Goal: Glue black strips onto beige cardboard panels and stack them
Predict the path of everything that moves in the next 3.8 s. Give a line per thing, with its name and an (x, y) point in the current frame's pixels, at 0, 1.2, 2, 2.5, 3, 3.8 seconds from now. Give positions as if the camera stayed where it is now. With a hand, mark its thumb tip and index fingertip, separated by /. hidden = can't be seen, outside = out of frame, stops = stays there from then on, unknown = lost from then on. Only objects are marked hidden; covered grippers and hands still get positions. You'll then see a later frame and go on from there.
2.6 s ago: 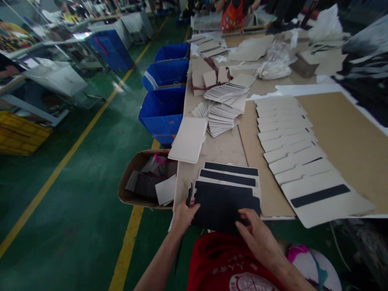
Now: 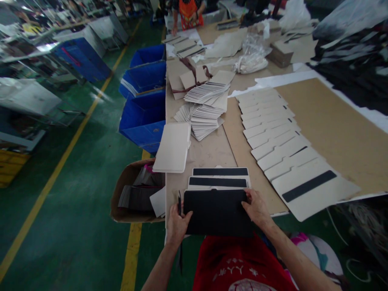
black-faced cardboard panel: (218, 213) (219, 220) (232, 234) (380, 168) outside (372, 152)
stack of black-backed striped panels: (219, 179) (219, 179) (219, 179) (219, 179) (219, 183) (220, 191)
bundle of black strips: (180, 214) (177, 220) (182, 209) (290, 156) (363, 143) (192, 195)
left hand: (189, 210)/(183, 202) (187, 211)/(181, 205) (193, 213)/(189, 212) (309, 158)/(298, 157) outside/(387, 144) (194, 198)/(187, 191)
right hand: (244, 201)/(244, 191) (241, 200)/(242, 199) (263, 241)/(253, 224) outside/(384, 163) outside (250, 189)/(245, 177)

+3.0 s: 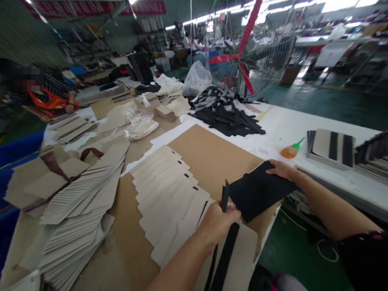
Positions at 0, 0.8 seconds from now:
black-faced cardboard panel: (259, 190) (231, 232)
bundle of black strips: (221, 222) outside
left hand: (241, 216)/(237, 210) outside
right hand: (266, 168)/(269, 161) outside

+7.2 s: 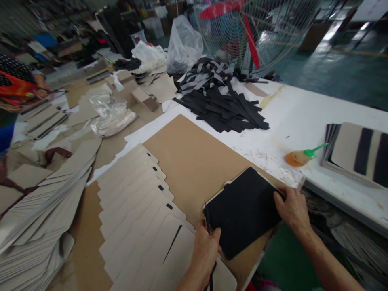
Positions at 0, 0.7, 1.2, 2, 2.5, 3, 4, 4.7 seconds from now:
stack of black-backed striped panels: (244, 211) (246, 212) (245, 206) (248, 209) (246, 211) (244, 208) (268, 185) (240, 173)
bundle of black strips: (209, 234) (211, 231) (216, 210) hidden hidden (186, 210) outside outside
left hand: (217, 228)/(213, 221) (219, 224)/(212, 219) (221, 217)/(213, 199) (238, 197)/(232, 181) (237, 200)/(235, 185) (219, 183)/(210, 179) outside outside
right hand: (277, 193)/(278, 190) (271, 192)/(277, 188) (258, 188)/(258, 176) (275, 226)/(292, 214) (274, 215)/(292, 204) (265, 186)/(264, 173) (227, 236)/(224, 215) outside

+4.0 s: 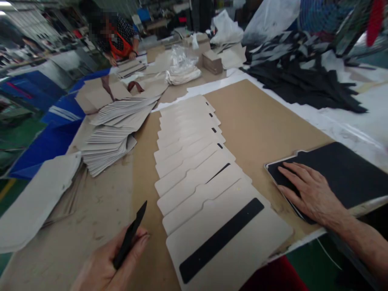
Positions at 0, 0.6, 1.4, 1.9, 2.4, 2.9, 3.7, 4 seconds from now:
stack of black-backed striped panels: (330, 179) (290, 158) stops
bundle of black strips: (126, 242) outside outside outside outside outside outside outside
black strip: hidden hidden outside outside (234, 282) (205, 237) (207, 226) (211, 222)
left hand: (146, 243)/(142, 239) outside outside outside outside (189, 280)/(193, 257) (191, 287)/(193, 255) outside/(192, 256)
right hand: (279, 188)/(278, 170) outside outside outside unknown

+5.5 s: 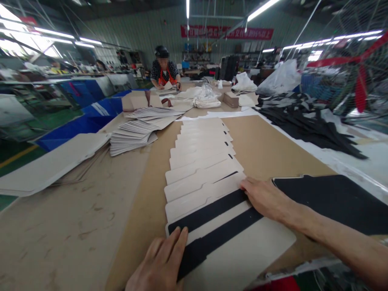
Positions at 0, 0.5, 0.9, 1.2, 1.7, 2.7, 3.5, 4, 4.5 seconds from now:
bundle of black strips: (179, 265) (160, 270) (163, 274) (157, 280) (165, 271) outside hidden hidden (160, 274)
black strip: (209, 213) (213, 209) (210, 207) (211, 205) (208, 204) (215, 204) (214, 205) (311, 179) (293, 178)
beige cardboard panel: (227, 234) (227, 234) (231, 236) (229, 238) (231, 240) (234, 243) (263, 242) (345, 203) (305, 205)
beige cardboard panel: (205, 196) (205, 196) (205, 196) (205, 196) (205, 196) (205, 196) (205, 196) (205, 196) (219, 219)
left hand: (167, 267)/(186, 229) (183, 253)/(193, 221) (172, 263)/(183, 234) (169, 268)/(181, 239) (166, 269)/(180, 242) (168, 281)/(183, 244) unknown
right hand: (251, 192)/(244, 193) (252, 211)/(223, 202) (271, 202)/(251, 197) (260, 201)/(256, 197) (264, 204)/(256, 188) (251, 201)/(244, 186) (274, 205)/(272, 192) (366, 180)/(353, 167) (292, 195)/(284, 181)

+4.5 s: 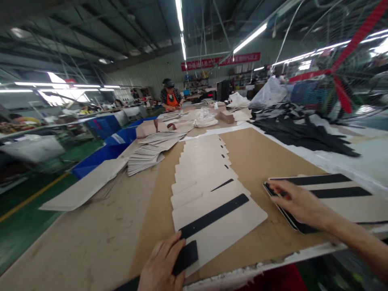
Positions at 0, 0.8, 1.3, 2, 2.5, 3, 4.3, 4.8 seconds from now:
bundle of black strips: (170, 265) outside (181, 289) outside outside outside hidden hidden
beige cardboard panel: (217, 220) (224, 249) (227, 246) (227, 246) (227, 246) (227, 246) (227, 246) (221, 245)
black strip: hidden hidden (187, 275) (230, 257) (210, 219) (202, 227) (209, 225) (208, 223)
left hand: (172, 265)/(184, 242) (181, 287)/outside outside outside outside/(184, 264) (179, 286)/(186, 259) unknown
right hand: (278, 194)/(272, 183) (249, 263)/(246, 261) (201, 279)/(192, 270) (232, 257)/(221, 265) (202, 217)/(204, 214) (184, 231)/(184, 235) (242, 206)/(243, 203) (240, 203)/(242, 199)

